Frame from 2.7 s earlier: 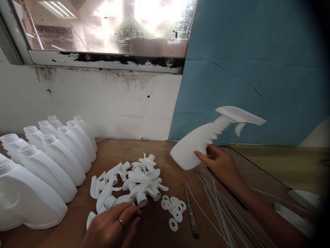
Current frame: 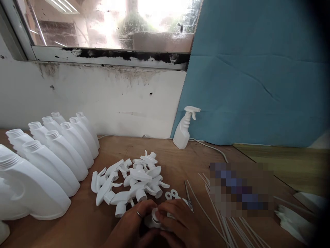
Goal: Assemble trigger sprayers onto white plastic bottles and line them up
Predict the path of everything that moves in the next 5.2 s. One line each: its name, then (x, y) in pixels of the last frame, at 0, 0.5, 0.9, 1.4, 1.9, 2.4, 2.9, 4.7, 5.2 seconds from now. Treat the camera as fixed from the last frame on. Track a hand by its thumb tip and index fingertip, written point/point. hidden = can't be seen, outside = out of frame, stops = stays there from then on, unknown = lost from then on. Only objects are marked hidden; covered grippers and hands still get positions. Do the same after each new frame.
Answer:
white trigger sprayer head: (155, 219) (158, 222) (159, 223) (162, 222) (162, 222) (163, 223) (161, 223) hidden (215, 184)
white ring washer: (156, 215) (159, 218) (159, 219) (159, 218) (158, 218) (159, 220) (159, 221) hidden hidden
thin translucent dip tube: hidden hidden hidden hidden (207, 204) (213, 181) (195, 196) hidden (180, 159)
left hand: (154, 231)/(158, 211) (157, 231)/(159, 220) (158, 228)/(161, 221) (157, 226)/(157, 219) (155, 224)/(160, 216) (158, 233)/(161, 218) (159, 232)/(162, 210) (141, 220)/(141, 202) unknown
right hand: (167, 227)/(158, 218) (167, 229)/(159, 220) (164, 230)/(156, 224) (191, 196)/(181, 190) (201, 196)/(192, 186) (205, 182)/(199, 176) (173, 207)/(171, 218) unknown

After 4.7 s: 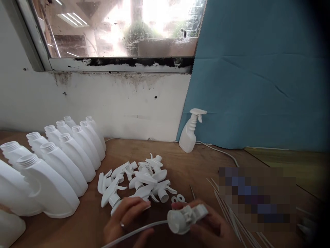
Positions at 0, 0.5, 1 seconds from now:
white plastic bottle: (51, 188) (51, 188) (105, 179)
thin translucent dip tube: hidden (186, 163) (189, 156)

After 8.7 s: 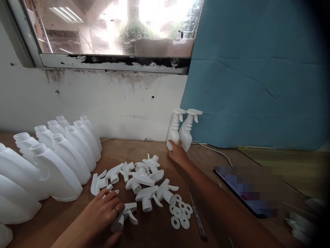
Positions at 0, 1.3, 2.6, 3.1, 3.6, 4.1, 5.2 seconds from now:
white trigger sprayer head: (125, 215) (179, 246) (166, 233) stops
white ring washer: hidden (174, 210) (165, 225) (164, 225) (165, 227) (165, 227) (164, 232)
left hand: (116, 228)/(124, 217) outside/(181, 244) (165, 243)/(169, 228) (165, 239)/(168, 228) (163, 239)/(168, 232) (163, 241)/(166, 236) (158, 237)/(166, 225)
right hand: (168, 148)/(169, 143) (184, 214)/(176, 212) (173, 239)/(164, 226) (173, 239)/(163, 228) (175, 240)/(163, 230) (177, 245)/(162, 224) (233, 184)/(225, 176)

